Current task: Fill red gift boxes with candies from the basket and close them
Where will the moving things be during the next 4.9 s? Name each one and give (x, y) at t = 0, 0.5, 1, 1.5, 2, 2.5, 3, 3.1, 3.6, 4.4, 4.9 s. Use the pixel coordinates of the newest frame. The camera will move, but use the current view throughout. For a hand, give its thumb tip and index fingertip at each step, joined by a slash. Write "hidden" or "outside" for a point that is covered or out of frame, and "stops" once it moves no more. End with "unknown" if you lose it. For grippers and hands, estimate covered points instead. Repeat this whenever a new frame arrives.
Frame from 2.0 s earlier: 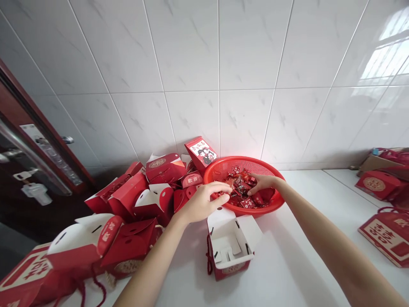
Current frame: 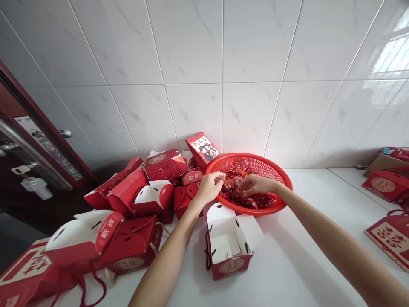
dark red candy packet with gold lettering: hidden (233, 178) (230, 184) (232, 182) (224, 176) (229, 178) stops
left hand: (221, 180)/(228, 177) (232, 179)/(232, 173) (228, 175)/(233, 177) (230, 173)/(231, 179) (223, 167)/(219, 176) (228, 171)/(220, 182) stops
right hand: (243, 196)/(240, 192) (234, 179)/(232, 168) (233, 182)/(231, 181) (233, 184)/(237, 191) (238, 186)/(238, 193) (244, 209)/(241, 198) (250, 209)/(240, 200) (250, 207)/(240, 200) (249, 205)/(242, 204) (250, 204)/(245, 204) (247, 202)/(243, 202)

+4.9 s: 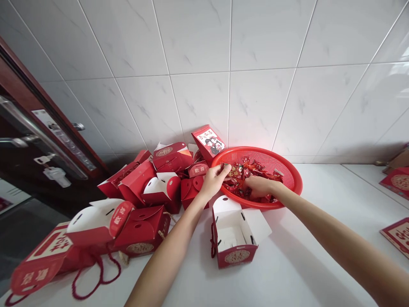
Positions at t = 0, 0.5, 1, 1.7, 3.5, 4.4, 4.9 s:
left hand: (235, 165)/(227, 176) (233, 164)/(224, 175) (238, 168)/(232, 177) (233, 165)/(226, 174) (232, 165)/(225, 175) (230, 166)/(226, 174) (232, 163)/(231, 169)
right hand: (253, 195)/(249, 196) (246, 170)/(256, 171) (245, 171)/(246, 172) (250, 179)/(245, 170) (248, 193)/(248, 185) (246, 173)/(247, 166) (244, 171)/(248, 168)

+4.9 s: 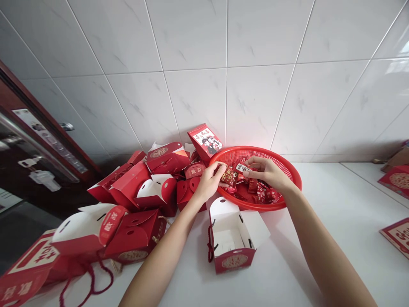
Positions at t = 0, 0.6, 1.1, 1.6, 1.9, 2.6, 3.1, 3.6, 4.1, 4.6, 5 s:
dark red candy packet with gold lettering: (229, 177) (230, 181) (230, 181) (230, 185) (228, 185) (226, 183) (228, 182) (229, 183) (228, 181) (225, 171) (220, 166)
red candy packet with white label: (243, 170) (242, 174) (240, 170) (242, 174) (241, 174) (233, 170) (231, 167) (234, 166) (243, 162) (246, 167) (243, 177)
left hand: (229, 164)/(228, 170) (236, 172)/(233, 175) (234, 170)/(232, 174) (237, 170)/(239, 173) (236, 170)/(235, 178) (229, 165)/(228, 174) (225, 165)/(229, 159) (229, 167)/(231, 159) (233, 165)/(231, 169) (234, 178)/(227, 165) (236, 169)/(231, 166)
right hand: (242, 173)/(246, 169) (240, 180)/(240, 172) (246, 170)/(251, 172) (247, 175)/(248, 173) (247, 168)/(252, 175) (247, 167)/(245, 168) (242, 167)/(246, 168) (244, 162)/(249, 165) (247, 165)/(252, 165) (251, 165)/(256, 164) (245, 172)/(246, 169)

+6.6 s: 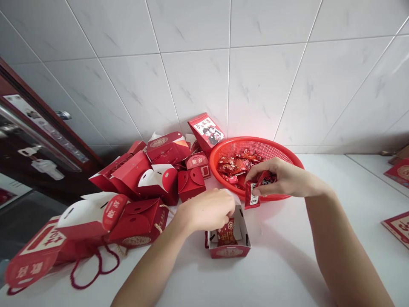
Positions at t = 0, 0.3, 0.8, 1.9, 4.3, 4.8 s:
open red gift box with white interior: (229, 235) (226, 234) (226, 234) (232, 233) (231, 242) (231, 243)
red candy packet with white label: (252, 195) (252, 197) (239, 192) hidden (235, 241) (235, 241)
small dark shiny wrapped candies: (268, 178) (267, 179) (262, 176) (268, 218) (225, 247) (223, 250)
left hand: (219, 217)/(217, 222) (215, 219)/(221, 221) (240, 198)/(247, 180) (234, 222)/(243, 226) (211, 234)/(217, 247) (212, 243)/(218, 250)
right hand: (251, 192)/(245, 187) (251, 193)/(244, 187) (243, 188)/(247, 182) (270, 236)/(263, 238) unknown

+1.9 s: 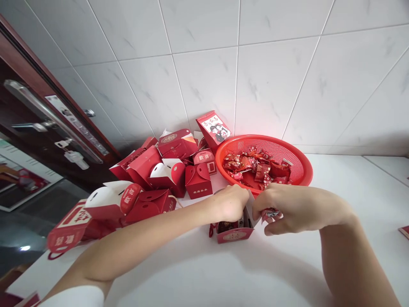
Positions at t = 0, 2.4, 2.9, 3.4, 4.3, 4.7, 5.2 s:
open red gift box with white interior: (234, 225) (233, 234) (232, 235) (231, 235) (229, 230) stops
small dark shiny wrapped candies: (271, 215) (227, 240) (225, 242) (222, 234) stops
left hand: (236, 215)/(244, 220) (213, 223)/(219, 235) (214, 232)/(219, 238) (229, 225)/(236, 226) (244, 181)/(244, 164) (244, 174)/(244, 160) (249, 167)/(244, 166)

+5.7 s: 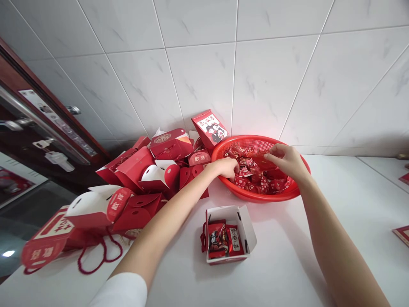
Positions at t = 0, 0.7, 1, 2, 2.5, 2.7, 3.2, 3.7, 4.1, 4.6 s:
red candy with white floral pattern: (243, 171) (244, 164) hidden hidden hidden hidden hidden hidden hidden (242, 162)
left hand: (233, 180)/(240, 174) (245, 159)/(242, 165) unknown
right hand: (264, 155)/(270, 159) (269, 158)/(272, 160) (266, 160)/(270, 162) (258, 165)/(262, 169) (262, 173)/(263, 175) stops

